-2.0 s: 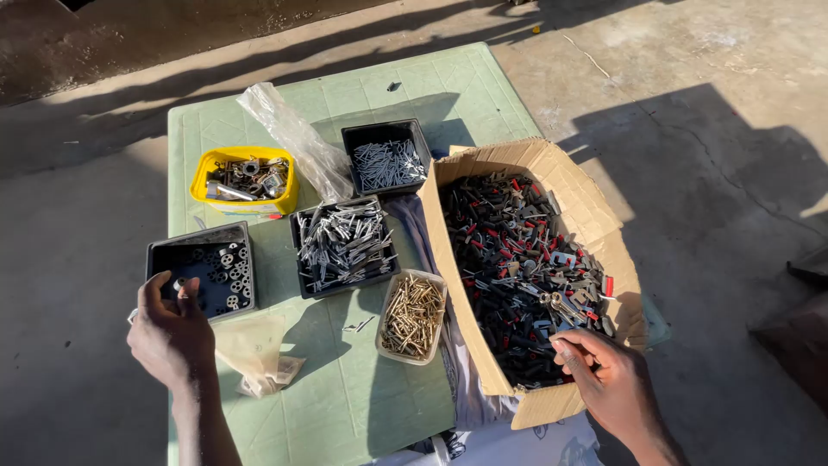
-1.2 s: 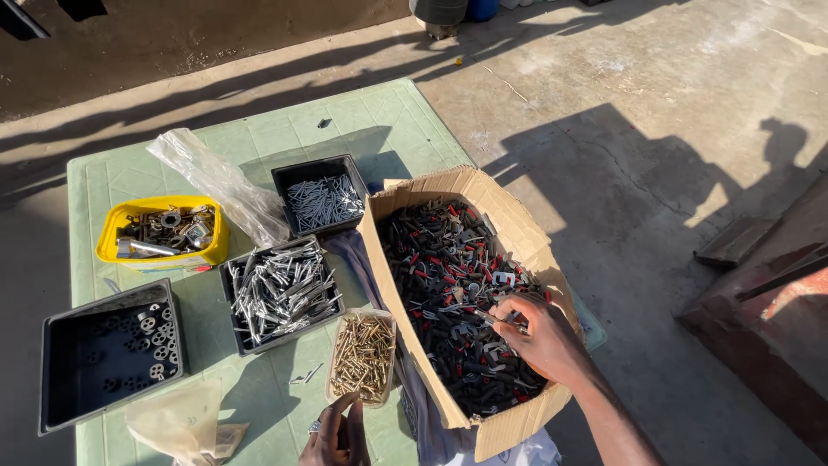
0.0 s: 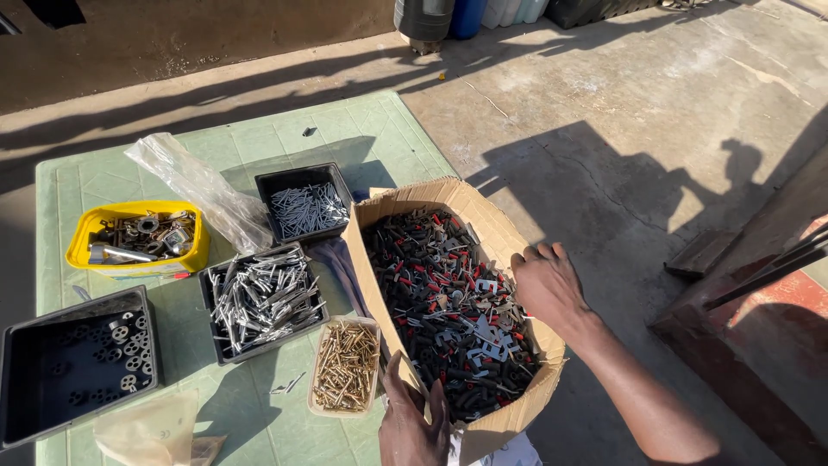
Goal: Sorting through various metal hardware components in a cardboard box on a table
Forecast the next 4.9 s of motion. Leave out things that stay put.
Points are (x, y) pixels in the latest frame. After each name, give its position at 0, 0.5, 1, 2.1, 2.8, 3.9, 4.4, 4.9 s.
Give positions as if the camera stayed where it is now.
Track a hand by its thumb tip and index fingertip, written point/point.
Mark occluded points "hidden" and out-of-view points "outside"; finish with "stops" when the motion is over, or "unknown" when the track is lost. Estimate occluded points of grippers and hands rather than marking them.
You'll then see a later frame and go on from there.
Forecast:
left hand: (437, 385)/(398, 355) (438, 384)/(398, 351) (435, 387)/(397, 355) (433, 387)/(395, 355) (434, 387)/(396, 354) (433, 389)/(397, 355) (385, 367)/(397, 363) (365, 351)/(385, 374)
right hand: (530, 283)/(527, 275) (526, 272)/(511, 277) (481, 300)/(489, 316) (504, 266)/(506, 264) (496, 271)/(492, 278) (427, 312)/(435, 313) (433, 301)/(428, 303) (438, 295)/(435, 300)

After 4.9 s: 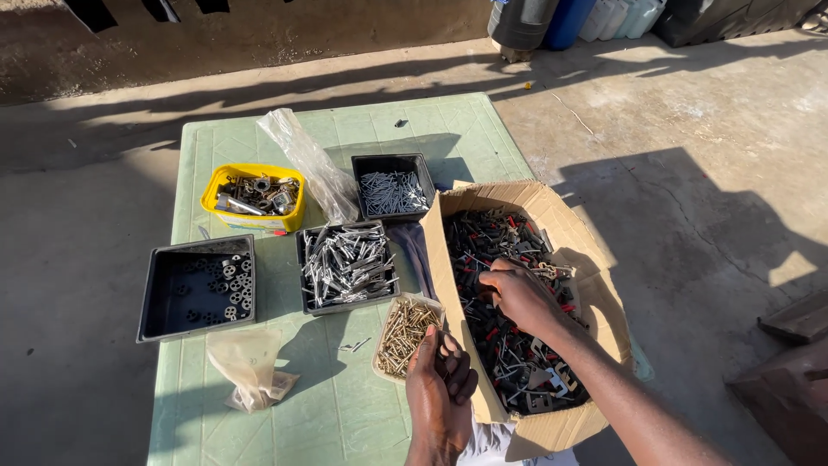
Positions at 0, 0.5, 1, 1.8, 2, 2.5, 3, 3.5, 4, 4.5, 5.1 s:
handful of brass screws: (444, 368) (480, 359) (499, 356) (527, 350) hidden hidden hidden hidden hidden hidden hidden
left hand: (434, 325)/(451, 349) (476, 314)/(489, 329) (484, 331)/(480, 370) (515, 307)/(533, 320) (494, 313)/(506, 349) (484, 327)/(493, 363) (482, 329)/(492, 367) (485, 328)/(490, 358) (487, 321)/(497, 349) (499, 332)/(500, 374) (507, 331)/(509, 370)
right hand: (502, 293)/(498, 297) (545, 260)/(537, 261) (545, 300)/(563, 304) (570, 282)/(560, 290) (596, 324)/(575, 298) (581, 325)/(568, 324) (557, 311)/(584, 308) (571, 304)/(573, 319) (581, 333)/(572, 302) (579, 318)/(554, 301) (548, 270)/(548, 265)

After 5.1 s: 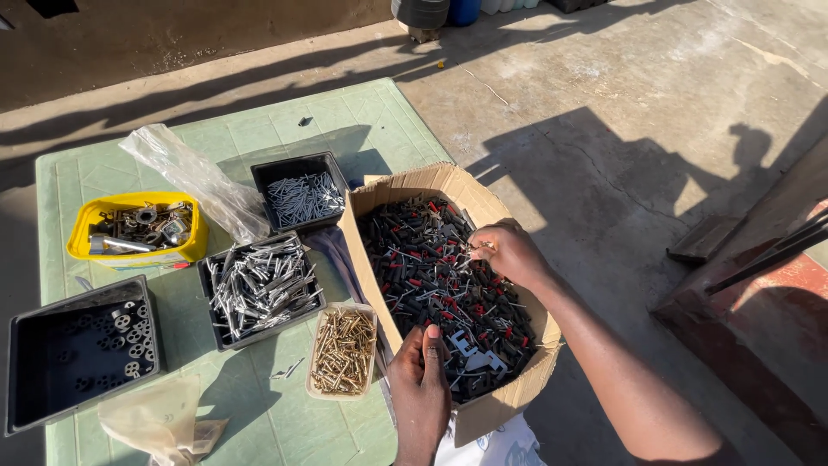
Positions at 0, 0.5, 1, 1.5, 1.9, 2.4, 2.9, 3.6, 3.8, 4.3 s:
left hand: (430, 327)/(438, 365) (467, 328)/(454, 346) (407, 330)/(422, 333) (412, 329)/(425, 329) (394, 340)/(409, 339) (393, 342)/(407, 347) (422, 342)/(430, 344) (422, 348)/(431, 346) stops
right hand: (474, 250)/(474, 246) (477, 330)/(483, 336) (528, 283)/(504, 270) (486, 297)/(473, 308) (499, 283)/(508, 291) (499, 283)/(498, 296) (481, 285)/(494, 291) (470, 282)/(466, 287) (468, 258)/(473, 276) (466, 264)/(465, 251)

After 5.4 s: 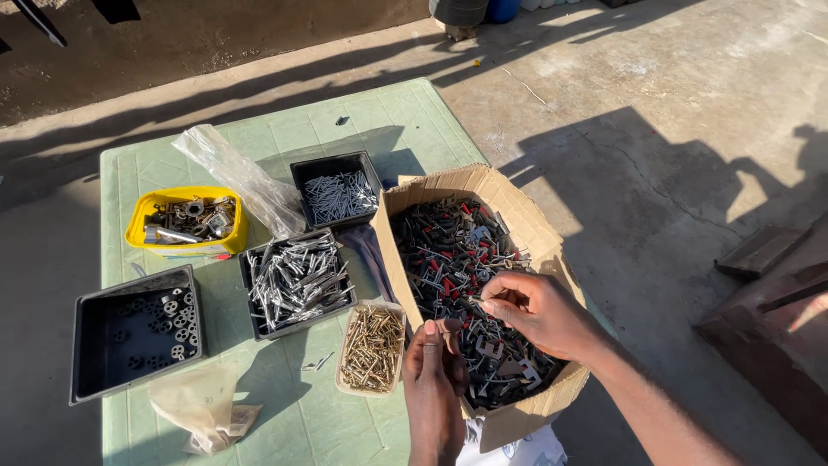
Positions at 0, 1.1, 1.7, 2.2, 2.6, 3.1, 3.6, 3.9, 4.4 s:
handful of brass screws: hidden (445, 375) (390, 384) (373, 384) (369, 385) (468, 380) (429, 391) stops
left hand: (429, 322)/(460, 327) (375, 346)/(449, 308) (357, 357)/(390, 347) (340, 357)/(370, 353) (336, 356)/(368, 357) (435, 331)/(474, 333) (420, 348)/(435, 371) stops
right hand: (486, 309)/(477, 304) (491, 319)/(484, 300) (518, 322)/(523, 321) (521, 327)/(514, 329) (509, 325)/(522, 325) (517, 316)/(497, 301) (524, 299)/(490, 292) (500, 292)/(519, 296) (504, 296)/(490, 291)

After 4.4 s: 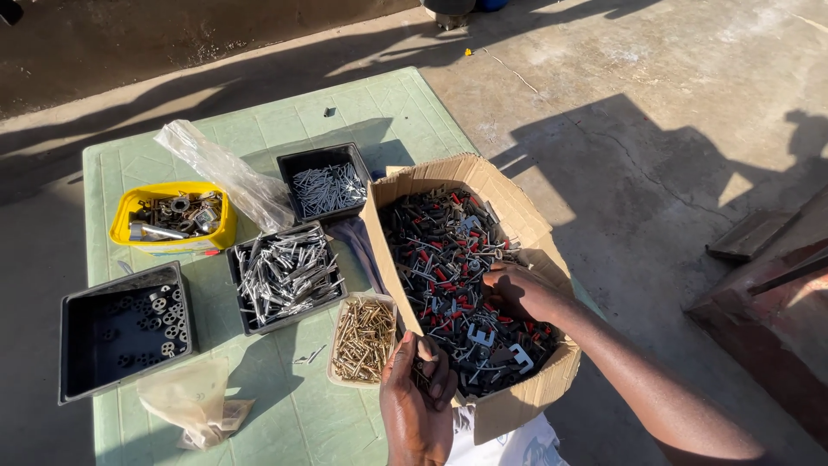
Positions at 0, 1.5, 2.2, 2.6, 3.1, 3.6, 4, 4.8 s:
left hand: (413, 335)/(426, 356) (399, 335)/(415, 362) (418, 345)/(411, 336) stops
right hand: (494, 285)/(481, 281) (491, 256)/(500, 256) (529, 282)/(497, 257) (516, 283)/(500, 275) (514, 297)/(491, 289) (519, 272)/(509, 253) (473, 261)/(466, 254) (503, 266)/(483, 244)

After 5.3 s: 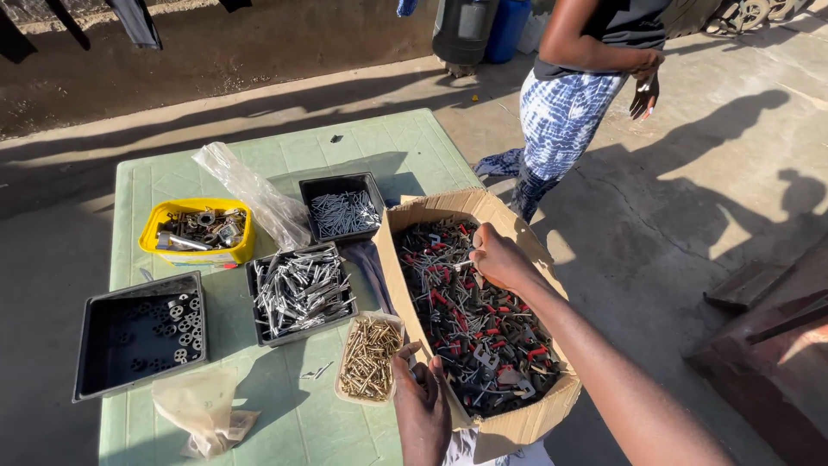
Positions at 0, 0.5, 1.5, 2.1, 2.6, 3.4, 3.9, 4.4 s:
right hand: (474, 254)/(481, 248) (486, 285)/(474, 277) (488, 297)/(476, 292) (503, 301)/(485, 277) (458, 283)/(462, 281) (540, 308)/(524, 295) (523, 327)/(502, 325) (542, 300)/(529, 304)

